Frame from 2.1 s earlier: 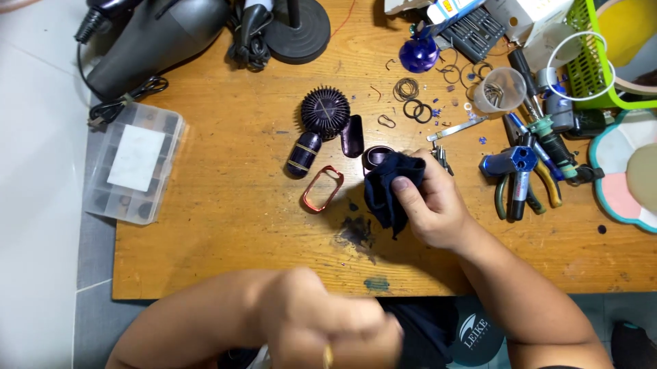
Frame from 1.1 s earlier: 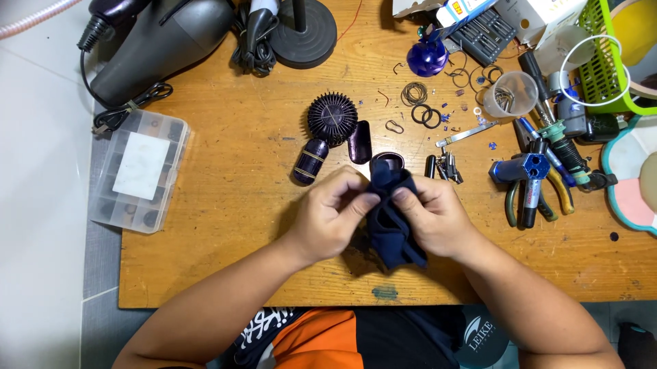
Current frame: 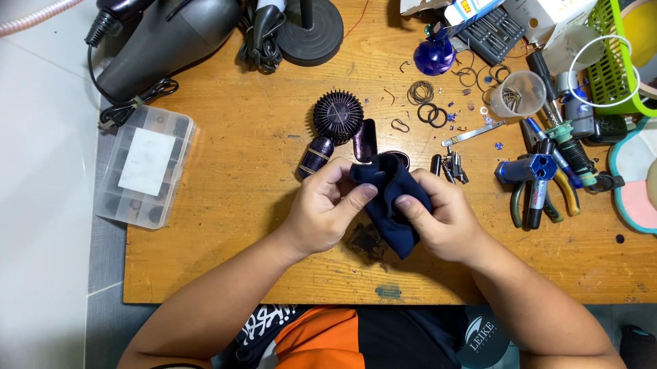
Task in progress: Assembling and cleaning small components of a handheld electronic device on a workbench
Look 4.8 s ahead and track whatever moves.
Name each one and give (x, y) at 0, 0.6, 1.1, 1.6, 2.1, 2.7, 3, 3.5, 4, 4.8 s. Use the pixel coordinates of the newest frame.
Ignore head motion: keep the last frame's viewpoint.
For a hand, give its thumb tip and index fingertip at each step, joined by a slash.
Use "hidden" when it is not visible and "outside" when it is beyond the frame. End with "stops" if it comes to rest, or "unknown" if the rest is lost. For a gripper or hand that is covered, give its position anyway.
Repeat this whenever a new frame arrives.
dark navy cloth: (391, 203) (395, 200) (388, 198) (386, 202) (403, 208) (386, 200) (388, 219) (379, 195) (396, 213) (379, 215)
glossy blue-purple plastic cover piece: hidden hidden hidden hidden (378, 187) (379, 184) (380, 183) (360, 172) (393, 183) (380, 186)
left hand: (371, 182)/(370, 177) (368, 188)/(365, 181) (366, 188)/(363, 187) (368, 195)/(365, 193) (375, 192)/(377, 195) (376, 188)/(370, 195) (367, 177)/(361, 209) (360, 168)/(342, 195) (376, 190)/(382, 189) (378, 193)/(383, 186)
right hand: (400, 197)/(399, 202) (411, 188)/(404, 194) (405, 191)/(394, 186) (400, 195)/(395, 202) (409, 189)/(411, 209) (394, 195)/(399, 191) (407, 192)/(405, 207) (423, 185)/(400, 167) (406, 178)/(407, 198) (392, 202)/(393, 211)

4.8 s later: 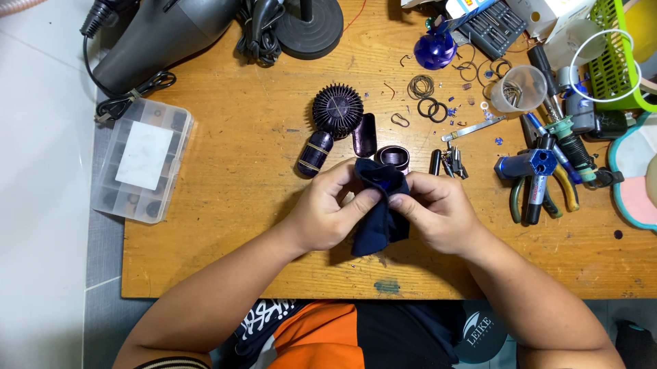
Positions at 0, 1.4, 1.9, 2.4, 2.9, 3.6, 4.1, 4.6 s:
dark navy cloth: (379, 210) (385, 219) (382, 212) (386, 213) (381, 215) (395, 216) (381, 206) (380, 217)
glossy blue-purple plastic cover piece: (381, 180) (383, 181) (383, 181) (381, 173) (380, 180) (387, 183) (397, 181) (390, 179)
left hand: (379, 187)/(384, 181) (378, 196)/(383, 188) (375, 190)/(375, 182) (374, 190)/(376, 178) (380, 193)/(384, 185) (381, 202)/(381, 190) (379, 197)/(380, 182) (386, 203)/(384, 182)
right hand: (392, 196)/(393, 206) (398, 190)/(395, 203) (400, 189)/(396, 198) (399, 194)/(395, 196) (396, 195)/(395, 201) (407, 188)/(403, 198) (402, 193)/(404, 194) (395, 197)/(395, 197)

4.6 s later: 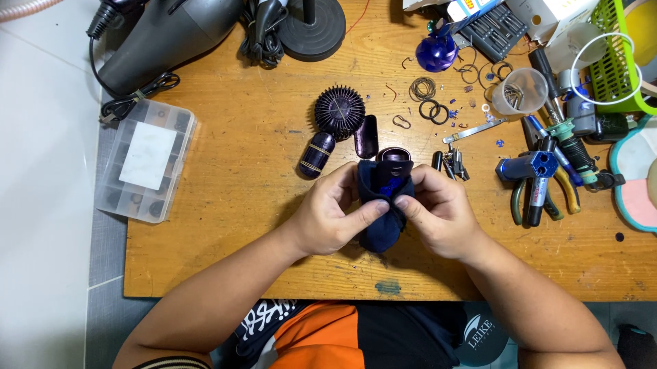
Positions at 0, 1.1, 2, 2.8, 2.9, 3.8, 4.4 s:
dark navy cloth: (381, 217) (385, 216) (385, 221) (413, 182) (398, 187) (369, 179) (365, 170)
glossy blue-purple plastic cover piece: (391, 179) (388, 175) (390, 180) (381, 190) (380, 191) hidden hidden
left hand: (387, 203)/(385, 182) (379, 194)/(377, 186) (377, 181)/(387, 182) (375, 176)/(377, 182) (375, 176)/(375, 184) (365, 169)/(367, 163) (359, 158)/(361, 151)
right hand: (396, 197)/(396, 197) (396, 197)/(403, 199) (391, 199)/(389, 201) (455, 156)/(427, 160) (431, 186)/(403, 175) (368, 226)/(374, 170) (361, 240)/(368, 174)

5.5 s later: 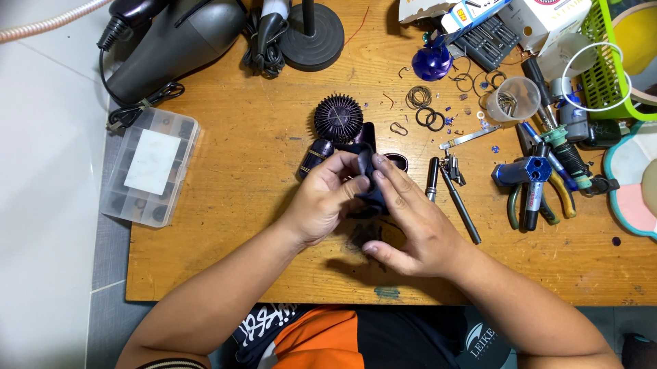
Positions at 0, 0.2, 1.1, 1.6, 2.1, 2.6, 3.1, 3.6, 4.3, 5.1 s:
dark navy cloth: (368, 182) (372, 187) (375, 201) (376, 203) (378, 204) (376, 204) (374, 203) (375, 202) (368, 190) (376, 194)
left hand: (370, 180)/(368, 167) (375, 185)/(372, 173) (389, 203)/(379, 188) (383, 199)/(377, 190) (369, 178)/(373, 182) (369, 185)/(372, 183) (367, 181)/(363, 175) (372, 185)/(370, 183) (365, 178)/(361, 179) (381, 188)/(382, 188)
right hand: (364, 248)/(374, 174) (364, 249)/(374, 173) (371, 256)/(370, 180) (382, 230)/(374, 183) (390, 214)/(376, 195) (388, 229)/(373, 185) (376, 237)/(372, 186) (378, 233)/(373, 185) (373, 240)/(370, 189) (372, 237)/(374, 186)

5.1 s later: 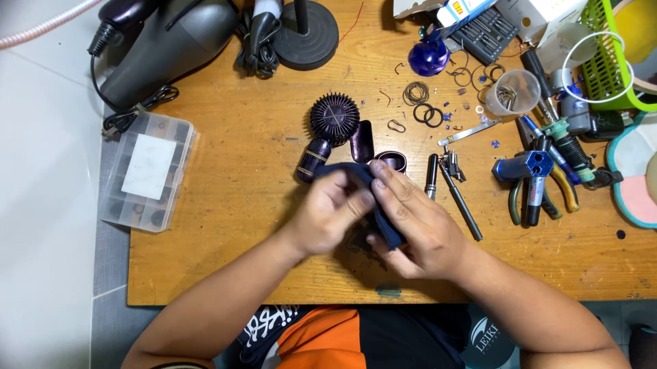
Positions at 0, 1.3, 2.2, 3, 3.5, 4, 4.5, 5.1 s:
dark navy cloth: (372, 195) (364, 176) (360, 168) (363, 170) (356, 167) (355, 167) (357, 169) (362, 163)
left hand: (377, 188)/(378, 188) (364, 189)/(374, 178) (361, 179)/(373, 169) (358, 178)/(371, 173) (370, 184)/(382, 174) (378, 188)/(377, 179) (361, 175)/(368, 166) (361, 185)/(369, 185)

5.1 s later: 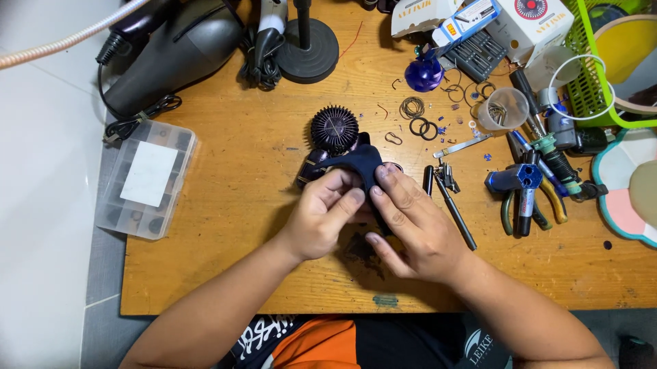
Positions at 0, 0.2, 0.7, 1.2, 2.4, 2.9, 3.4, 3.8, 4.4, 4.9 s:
dark navy cloth: (362, 172) (367, 182) (362, 179) (358, 174) (351, 168) (344, 161) (351, 170) (356, 169) (355, 164) (363, 175)
left hand: (361, 193)/(368, 194) (349, 181)/(358, 180) (370, 188)/(375, 196) (354, 173)/(366, 182) (337, 179)/(346, 162) (343, 189)/(345, 168) (336, 178)/(348, 152) (348, 185)/(360, 170) (349, 184)/(362, 163) (364, 203)/(371, 177)
right hand: (368, 235)/(368, 192) (384, 233)/(377, 192) (362, 242)/(370, 183) (356, 261)/(363, 193) (362, 253)/(374, 193) (360, 260)/(370, 205) (361, 244)/(371, 190) (359, 243)/(369, 191) (359, 246)/(372, 189) (362, 256)/(383, 184)

